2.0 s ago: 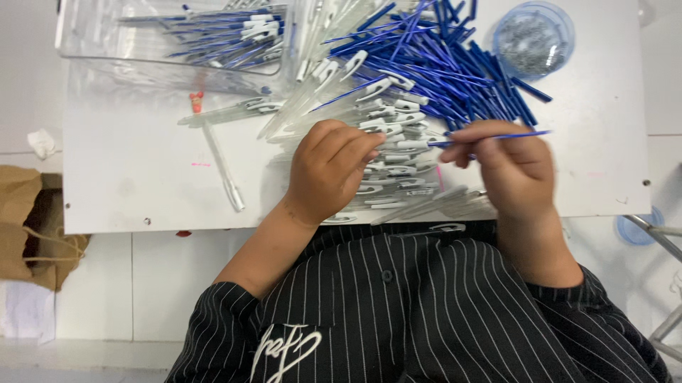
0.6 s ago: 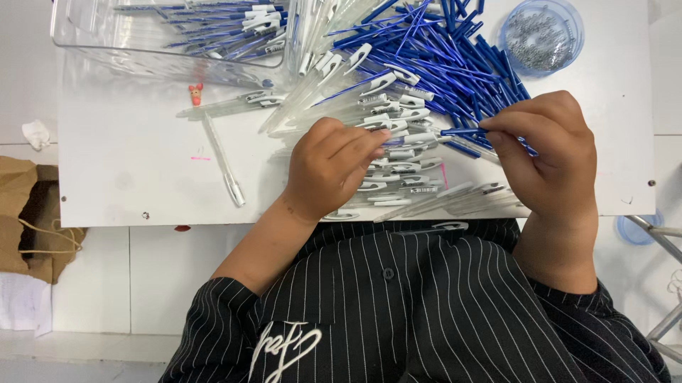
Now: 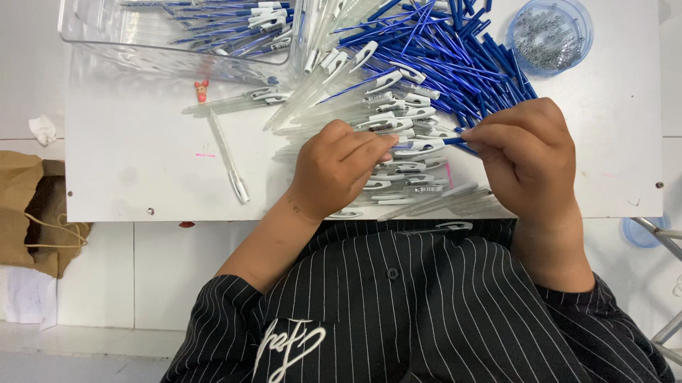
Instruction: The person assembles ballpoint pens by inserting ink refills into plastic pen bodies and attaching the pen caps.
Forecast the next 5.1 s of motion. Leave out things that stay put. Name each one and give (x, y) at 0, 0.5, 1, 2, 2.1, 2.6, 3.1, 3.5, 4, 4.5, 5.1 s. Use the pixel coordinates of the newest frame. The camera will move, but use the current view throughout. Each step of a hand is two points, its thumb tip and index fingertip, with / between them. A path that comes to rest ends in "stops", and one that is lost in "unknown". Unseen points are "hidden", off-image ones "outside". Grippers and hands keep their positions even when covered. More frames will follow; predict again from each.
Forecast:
clear pen barrel with white clip: (403, 147) (403, 148) (403, 151) (401, 149) (401, 150) (405, 152) (411, 149) (407, 156) (408, 154) (412, 164) (412, 157)
dark blue pen plunger: (454, 140) (449, 143) (448, 145) (455, 142) (454, 144) (457, 147) (469, 142) (465, 152) (469, 146) (468, 149) (467, 152)
left hand: (372, 143)/(394, 139) (377, 143)/(392, 141) (380, 146)/(394, 143) (378, 146)/(394, 143) (381, 147)/(394, 143) (388, 152)/(395, 145) (380, 147)/(395, 147) (383, 152)/(383, 161) (384, 153)/(379, 162) (390, 162)/(392, 162) (396, 166)/(392, 155)
right hand: (481, 128)/(468, 135) (472, 132)/(458, 138) (477, 137)/(455, 140) (470, 139)/(469, 137) (469, 140)/(468, 139) (477, 143)/(470, 148) (488, 135)/(482, 136) (484, 145)/(479, 154) (485, 137)/(481, 141) (472, 153)/(465, 158) (474, 149)/(472, 146)

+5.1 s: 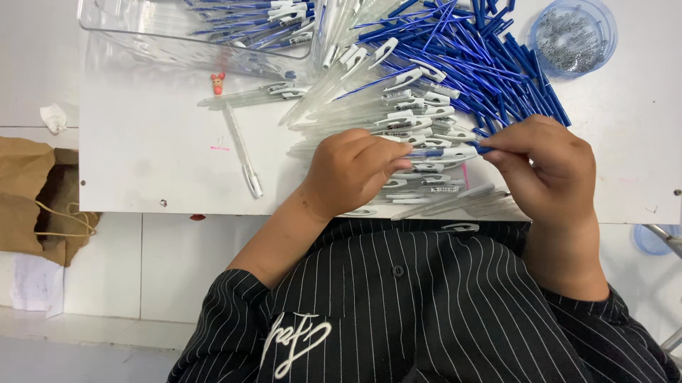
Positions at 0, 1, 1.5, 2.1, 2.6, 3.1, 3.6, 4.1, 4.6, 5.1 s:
clear pen barrel with white clip: hidden hidden hidden (358, 106) (368, 107) (376, 116) (377, 118) (395, 137) (410, 157) (411, 160)
left hand: (409, 163)/(407, 151) (311, 67)/(299, 45) (373, 128)/(363, 124) (355, 108)/(352, 108) (352, 113)/(358, 111) (364, 121)/(368, 117) (366, 125)/(368, 118) (389, 144)/(384, 136) (403, 162)/(401, 153) (406, 165)/(409, 152)
right hand: (489, 148)/(488, 144) (575, 113)/(580, 98) (592, 108)/(594, 98) (601, 55)/(600, 49) (568, 29)/(565, 26) (567, 44)/(544, 38) (571, 32)/(561, 24) (496, 129)/(498, 125) (463, 154)/(469, 155) (464, 161)/(468, 160)

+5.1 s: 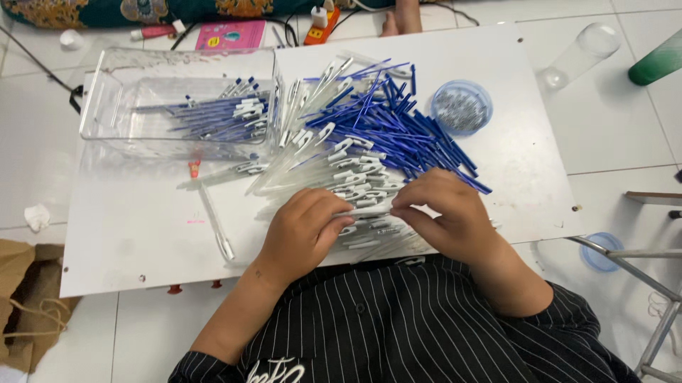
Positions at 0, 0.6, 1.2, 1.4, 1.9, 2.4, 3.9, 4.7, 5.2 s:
clear pen barrel with white clip: (355, 213) (323, 207) (312, 222) (321, 211) (321, 207) (318, 206) (338, 166) (356, 178) (363, 200)
thin blue ink refill: hidden hidden hidden hidden hidden hidden hidden (472, 163) (453, 187)
dark blue pen plunger: hidden hidden hidden hidden hidden hidden hidden (529, 132) (507, 146)
left hand: (352, 217)/(352, 207) (320, 215)/(316, 201) (311, 226)/(303, 218) (320, 219)/(313, 208) (319, 215)/(313, 205) (313, 213)/(309, 209) (332, 185)/(337, 160) (339, 203)/(351, 174) (340, 211)/(361, 195)
right hand: (393, 208)/(393, 206) (410, 211)/(408, 186) (398, 228)/(392, 216) (392, 220)/(384, 207) (416, 200)/(411, 185) (480, 160)/(479, 157) (426, 176)/(429, 164) (522, 164)/(524, 168) (502, 177)/(504, 179)

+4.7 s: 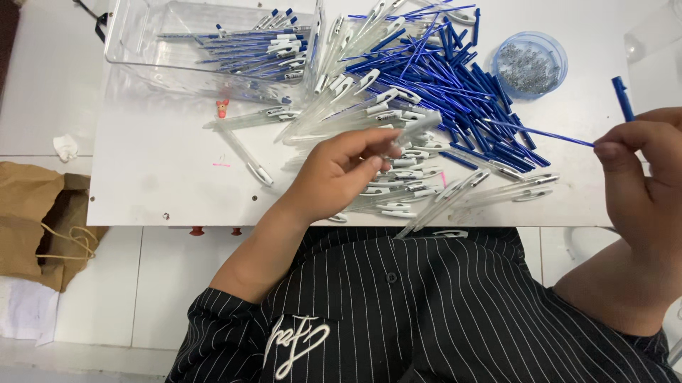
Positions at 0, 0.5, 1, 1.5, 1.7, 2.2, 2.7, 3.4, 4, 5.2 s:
clear pen barrel with white clip: (403, 135) (408, 160) (417, 178) (409, 167) (409, 166) (415, 174) (422, 183) (426, 197) (433, 186) (423, 177)
thin blue ink refill: (538, 132) (510, 158) (487, 175) (411, 167) (408, 168) hidden hidden hidden hidden hidden
dark blue pen plunger: (622, 99) (590, 114) (537, 132) (544, 149) (512, 172) (483, 173) (477, 178) (485, 180) (491, 181) (476, 170)
left hand: (378, 162)/(398, 130) (380, 170)/(407, 154) (382, 187)/(420, 175) (385, 180)/(411, 156) (382, 181)/(405, 153) (384, 184)/(409, 172) (392, 191)/(418, 176) (397, 202)/(424, 194) (406, 195)/(427, 178) (397, 192)/(417, 175)
right hand: (602, 138)/(605, 142) (574, 151)/(577, 154) (523, 171)/(525, 167) (524, 177)/(534, 155) (510, 183)/(527, 169) (516, 174)/(514, 175) (502, 174)/(492, 180) (473, 196)/(469, 186) (493, 180)/(488, 176) (478, 169)/(479, 168)

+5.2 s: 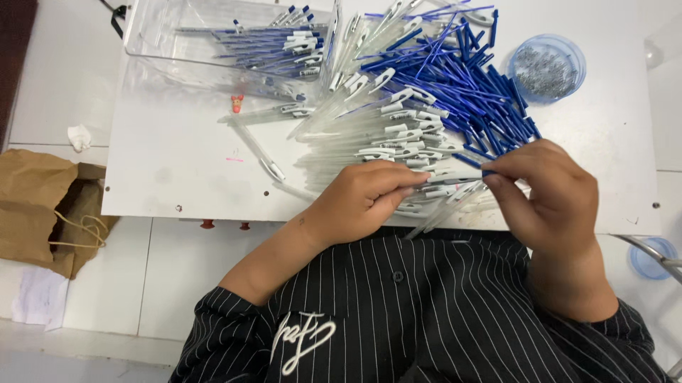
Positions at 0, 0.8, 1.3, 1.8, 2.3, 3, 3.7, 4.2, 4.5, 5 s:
clear pen barrel with white clip: (435, 179) (444, 187) (273, 35) (273, 8) stops
dark blue pen plunger: (488, 173) (386, 81) (317, 18) (314, 13) (311, 7) stops
clear pen barrel with white clip: (257, 150) (257, 150) (257, 150) (263, 157) (281, 129) (410, 110) (407, 102) (406, 105) (406, 105) (416, 114)
left hand: (408, 193)/(428, 176) (415, 196)/(437, 182) (253, 53)/(268, 30) (257, 158)/(273, 151) (281, 132)/(288, 124) (408, 115)/(422, 99) (402, 110)/(414, 92) (404, 113)/(413, 96) (403, 114)/(413, 97) (408, 122)/(422, 104)
right hand: (490, 172)/(492, 172) (499, 163)/(496, 209) (582, 125)/(573, 133) (610, 129)/(611, 131) (546, 64)/(544, 59) (548, 56)/(553, 61) (543, 61)/(549, 55) (562, 53)/(564, 48) (555, 59)/(560, 62) (557, 56)/(567, 56)

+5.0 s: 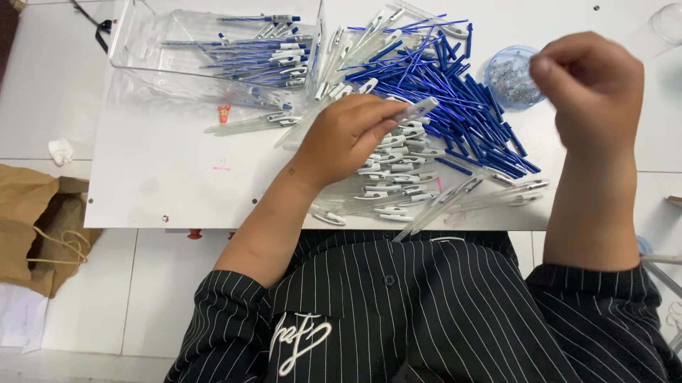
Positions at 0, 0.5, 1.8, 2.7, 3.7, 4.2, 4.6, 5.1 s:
clear pen barrel with white clip: (401, 118) (404, 131) (361, 90) (396, 121) (389, 111) (373, 95) (382, 100) (399, 116)
thin blue ink refill: hidden hidden hidden (542, 87) (393, 108) (376, 93) (384, 99) (401, 115)
left hand: (393, 126)/(406, 108) (396, 136)/(416, 118) (355, 92)/(381, 83) (389, 122)/(415, 119) (381, 114)/(407, 107) (364, 99)/(386, 87) (373, 101)/(391, 106) (397, 123)/(406, 117)
right hand: (529, 63)/(538, 63) (469, 102)/(475, 100) (481, 107)/(478, 106) (669, 56)/(627, 71) (446, 121)/(441, 95) (411, 146)/(406, 134) (426, 132)/(423, 116) (474, 171)/(471, 159)

